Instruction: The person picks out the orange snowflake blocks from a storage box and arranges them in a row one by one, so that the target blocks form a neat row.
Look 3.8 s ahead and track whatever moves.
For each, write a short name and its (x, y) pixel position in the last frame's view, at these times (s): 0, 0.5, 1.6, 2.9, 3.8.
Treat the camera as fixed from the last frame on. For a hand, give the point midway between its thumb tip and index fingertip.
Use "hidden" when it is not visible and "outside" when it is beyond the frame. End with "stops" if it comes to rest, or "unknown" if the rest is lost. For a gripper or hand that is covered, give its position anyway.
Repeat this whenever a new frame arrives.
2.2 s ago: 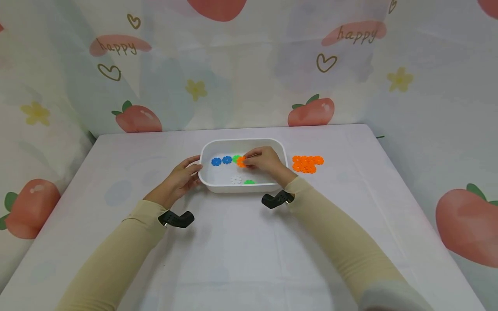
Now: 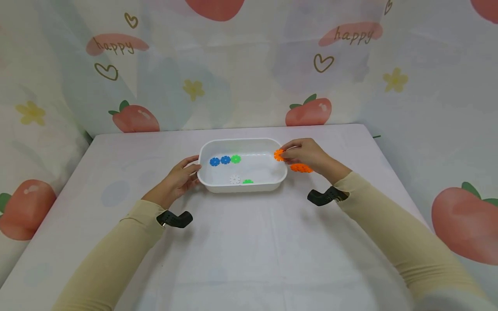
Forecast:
orange snowflake block: (279, 155) (292, 155) (312, 160) (316, 167) (317, 168)
right hand: (289, 153) (302, 152) (323, 156) (326, 165) (328, 165)

